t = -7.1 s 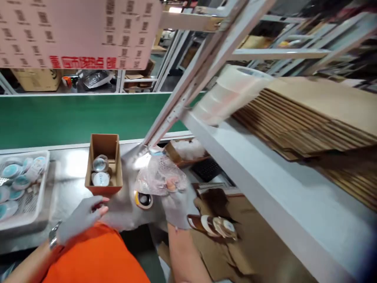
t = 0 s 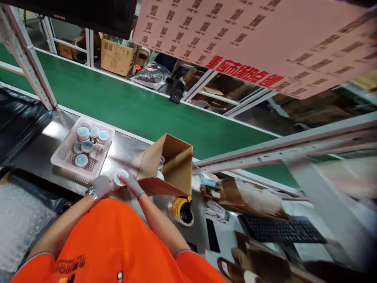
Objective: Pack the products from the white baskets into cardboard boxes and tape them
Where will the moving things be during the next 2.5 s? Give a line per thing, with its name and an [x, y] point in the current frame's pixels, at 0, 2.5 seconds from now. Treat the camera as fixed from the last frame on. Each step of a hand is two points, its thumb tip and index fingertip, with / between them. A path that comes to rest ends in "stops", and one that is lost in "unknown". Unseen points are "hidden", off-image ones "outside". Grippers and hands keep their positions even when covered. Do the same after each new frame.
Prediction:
white jar with blue label: [81, 161] [117, 177]
left hand: [113, 181]/[108, 185] [108, 172]/[109, 177]

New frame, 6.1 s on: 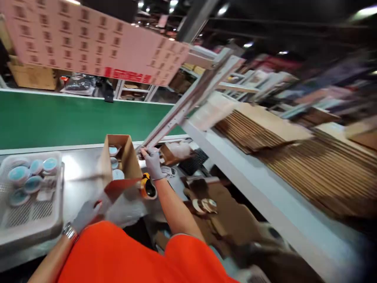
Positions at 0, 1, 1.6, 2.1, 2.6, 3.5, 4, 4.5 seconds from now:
clear bubble wrap bag: hidden hidden [165, 159] [90, 182] [47, 226] outside outside [27, 215]
stacked pair of white jars: [27, 190] [27, 190] [27, 190] [27, 190] [27, 190] [30, 195] [27, 204] [46, 187]
left hand: [103, 203]/[106, 204] [115, 208]/[114, 214] [130, 200]/[127, 199] [81, 195]/[80, 198] [41, 213]/[46, 222] outside outside [17, 225]/[20, 228]

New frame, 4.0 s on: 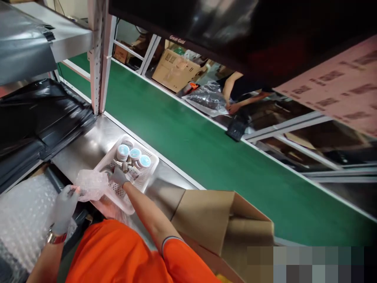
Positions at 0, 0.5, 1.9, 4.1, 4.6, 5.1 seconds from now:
clear bubble wrap bag: [91, 185] [124, 193] [169, 224] [160, 218] [164, 218] hidden
stacked pair of white jars: [112, 171] [156, 193] [166, 230] hidden hidden hidden
left hand: [79, 188]/[78, 190] [118, 195]/[115, 197] [164, 222]/[160, 225] [156, 215]/[157, 214] [155, 215]/[157, 218] unknown
right hand: [107, 176]/[110, 175] [164, 204]/[147, 196] [164, 238]/[168, 222] [130, 155]/[136, 158] [138, 161]/[141, 162] [133, 180]/[135, 172]

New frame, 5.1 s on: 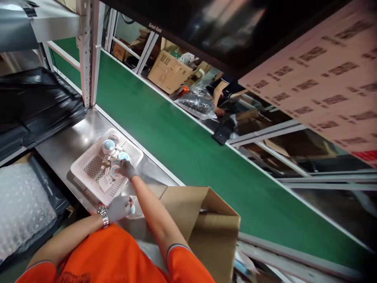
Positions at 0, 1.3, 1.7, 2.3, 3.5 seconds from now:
clear bubble wrap bag: hidden [125, 209] [131, 210] [129, 208] [132, 218]
white jar with blue label: [117, 169] [127, 206] [130, 207] [129, 206] hidden
white jar with blue label: hidden [117, 166] [117, 166] [133, 170] [135, 215]
right hand: [116, 171]/[119, 165] [130, 207]/[135, 198] [130, 173]/[129, 166] [130, 173]/[132, 168] [125, 221]/[132, 194]

